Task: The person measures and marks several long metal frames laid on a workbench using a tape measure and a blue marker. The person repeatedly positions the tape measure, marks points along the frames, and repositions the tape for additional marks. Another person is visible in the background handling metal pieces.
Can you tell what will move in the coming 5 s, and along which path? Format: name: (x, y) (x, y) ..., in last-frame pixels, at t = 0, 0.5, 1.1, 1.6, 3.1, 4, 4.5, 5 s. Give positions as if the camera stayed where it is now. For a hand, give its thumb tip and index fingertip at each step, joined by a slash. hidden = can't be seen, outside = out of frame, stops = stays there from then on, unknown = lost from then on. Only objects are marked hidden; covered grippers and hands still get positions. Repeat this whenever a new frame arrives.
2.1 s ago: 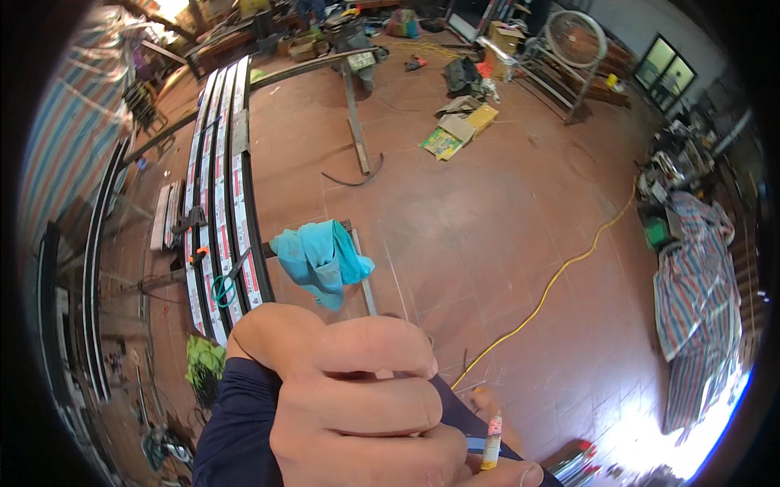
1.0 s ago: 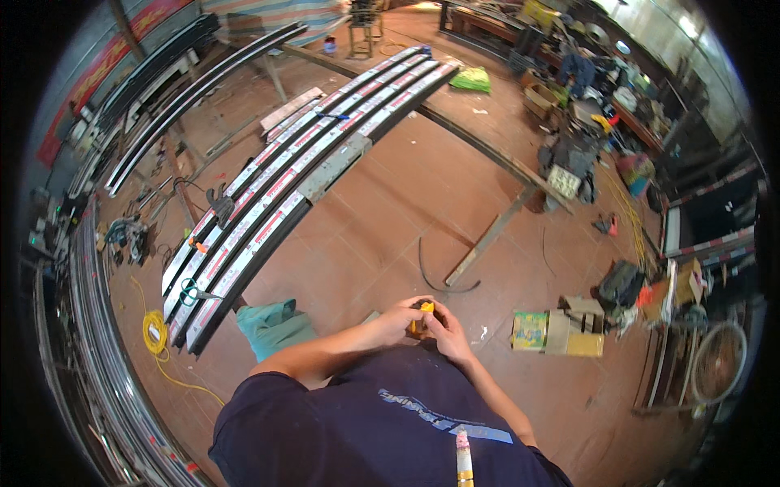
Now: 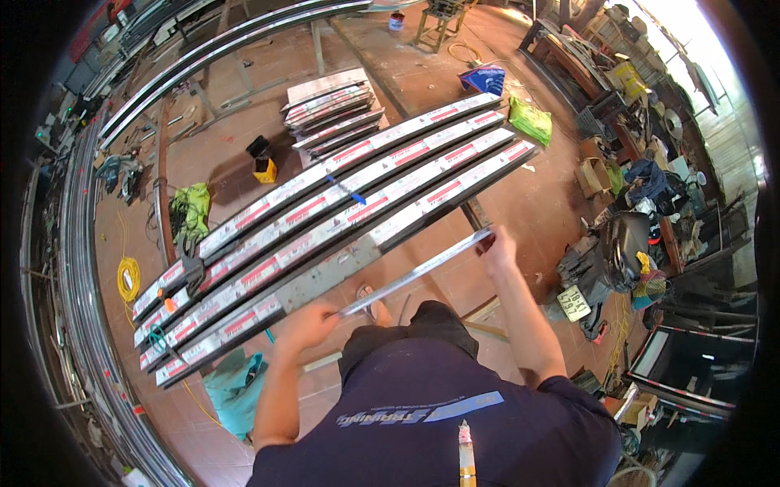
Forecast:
yellow and black tape measure: (327, 319) (283, 338) (339, 281) (326, 285) (335, 278) (337, 268) stops
left hand: (338, 320)/(334, 316) (288, 340)/(286, 335) (348, 274)/(343, 276) (337, 277)/(329, 279) (345, 270)/(338, 277) stops
right hand: (492, 225)/(487, 232) (509, 173)/(505, 177) (495, 181)/(488, 188) (491, 182)/(483, 191) (499, 178)/(492, 184) (411, 258)/(411, 264) (364, 264)/(364, 272) (358, 270)/(358, 274)

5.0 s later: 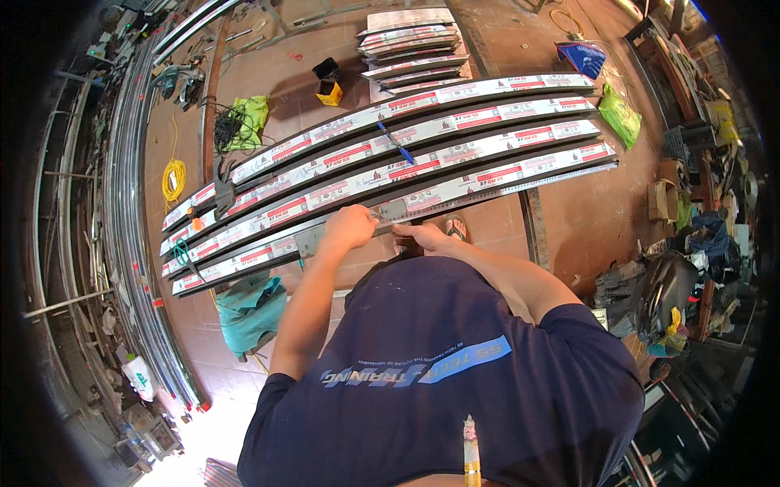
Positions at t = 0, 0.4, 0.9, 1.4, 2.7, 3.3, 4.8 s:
yellow and black tape measure: (364, 223) (363, 220) (359, 219) (363, 222) (354, 223) (337, 235) (350, 229)
grey metal template plate: (352, 228) (362, 224) (366, 216) (362, 224) (348, 229) (349, 227) (343, 231)
left hand: (375, 222)/(365, 225) (374, 219)/(364, 221) (371, 219)/(362, 222) (373, 221)/(363, 223) (365, 222)/(358, 224) (349, 233)/(343, 235) (357, 232)/(351, 232)
right hand: (392, 227)/(391, 229) (404, 221)/(404, 225) (401, 221)/(402, 225) (405, 222)/(404, 225) (379, 228)/(383, 232) (379, 228)/(381, 232) (435, 219)/(426, 217)

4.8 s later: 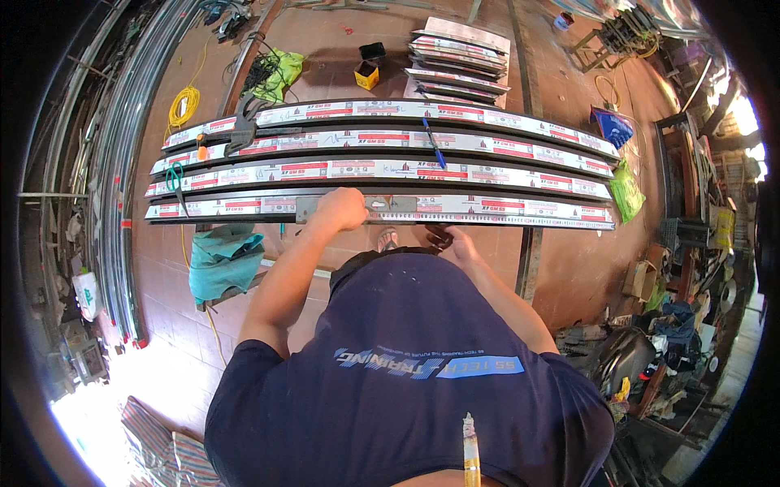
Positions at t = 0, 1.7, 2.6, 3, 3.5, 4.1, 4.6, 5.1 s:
yellow and black tape measure: (357, 209) (358, 213) (349, 208) (341, 212) (344, 216) (352, 206) stops
right hand: (439, 228)/(430, 223) (417, 225)/(416, 220) (413, 225)/(411, 221) (470, 237)/(472, 242) (533, 220)/(543, 215) (415, 226)/(407, 185) stops

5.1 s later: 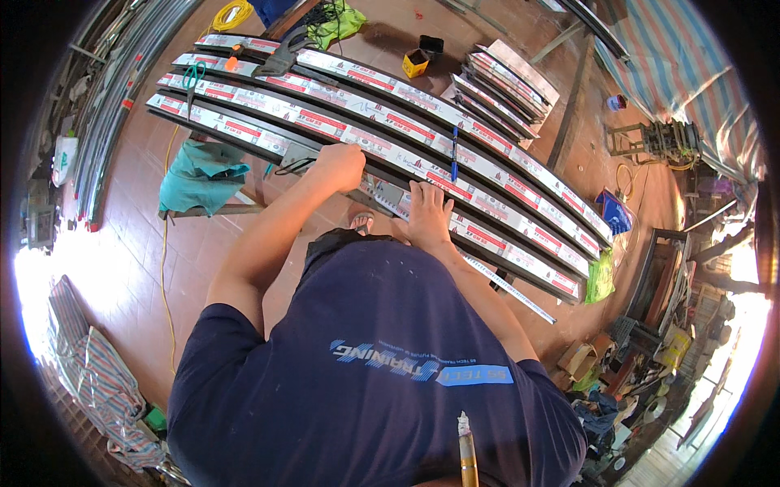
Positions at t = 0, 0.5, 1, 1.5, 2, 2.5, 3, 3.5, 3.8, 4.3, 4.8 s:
yellow and black tape measure: (351, 173) (351, 171) (356, 177) (348, 178) (350, 180) (347, 189) (368, 253) (360, 245) (288, 191) (275, 132) (298, 106)
blue marker pen: (455, 155) (455, 155) (455, 155) (455, 155) (455, 155) (455, 155) (455, 155) (455, 155) (455, 155) (456, 153) (427, 175)
left hand: (354, 179)/(348, 170) (348, 175)/(342, 171) (343, 177)/(337, 174) (348, 181)/(342, 177) (352, 182)/(344, 174) (351, 191)/(344, 188) (363, 257)/(353, 253) (352, 248)/(346, 247) (305, 187)/(297, 191) (294, 148)/(282, 116) (309, 139)/(318, 96)
right hand: (395, 220)/(414, 183) (408, 224)/(413, 208) (417, 226)/(423, 214) (424, 228)/(430, 216) (426, 228)/(433, 215) (431, 231)/(438, 223) (428, 249)/(431, 245) (420, 239)/(419, 229) (473, 167)/(478, 164) (453, 167)/(464, 174) (417, 172)/(414, 177)

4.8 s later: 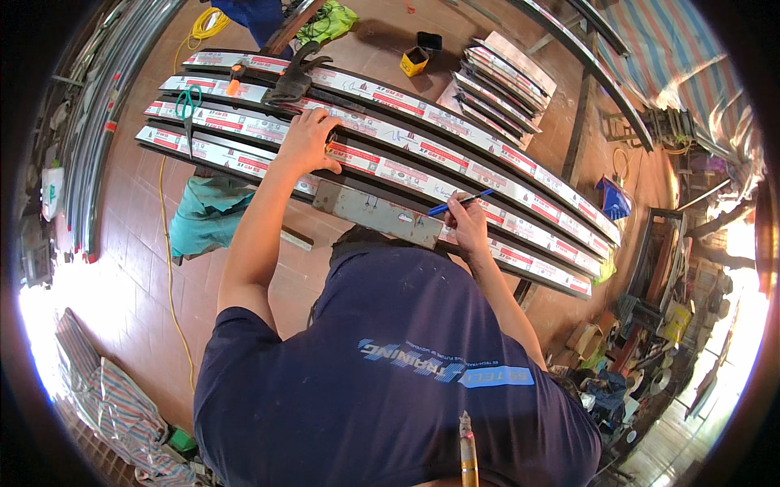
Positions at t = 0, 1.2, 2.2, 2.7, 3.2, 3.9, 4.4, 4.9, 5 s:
yellow and black tape measure: (327, 141) (310, 141) stops
blue marker pen: (461, 202) (522, 198) (430, 221) (442, 221) (447, 221) (450, 227) (441, 220) (433, 228) (432, 227)
left hand: (333, 168)/(339, 121) (378, 226)/(367, 232) (373, 231)/(379, 193) (368, 229)/(379, 187) (313, 207)/(330, 169) (316, 212)/(332, 176) (366, 226)/(374, 194) (376, 231)/(379, 196) (376, 230)/(379, 196)
right hand: (450, 199)/(447, 204) (525, 186)/(512, 195) (416, 219)/(418, 214) (422, 247)/(430, 213) (428, 251)/(437, 218) (437, 225)/(431, 216) (433, 213)/(422, 212) (423, 226)/(424, 220) (423, 226)/(423, 221)

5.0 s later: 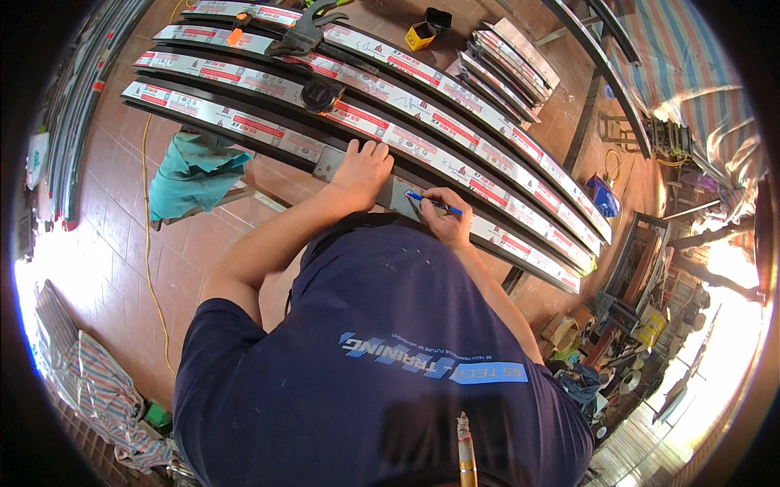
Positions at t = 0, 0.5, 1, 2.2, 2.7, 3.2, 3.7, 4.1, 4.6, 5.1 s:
blue marker pen: (435, 203) (431, 204) (438, 208) (435, 190) (432, 197) (440, 196) (431, 191) (462, 199) (451, 213) (444, 206)
left hand: (373, 202)/(380, 165) (371, 198)/(379, 165) (370, 192)/(380, 166) (372, 203)/(380, 165) (368, 187)/(381, 168) (373, 201)/(379, 166) (369, 186)/(381, 169) (372, 197)/(380, 165) (367, 196)/(379, 167) (372, 200)/(379, 167)
right hand: (425, 201)/(425, 195) (420, 201)/(421, 194) (427, 202)/(428, 197) (422, 188)/(423, 189) (422, 194)/(422, 188) (428, 193)/(427, 193) (420, 188)/(420, 189) (450, 191)/(450, 192) (440, 208)/(441, 205) (431, 203)/(433, 199)

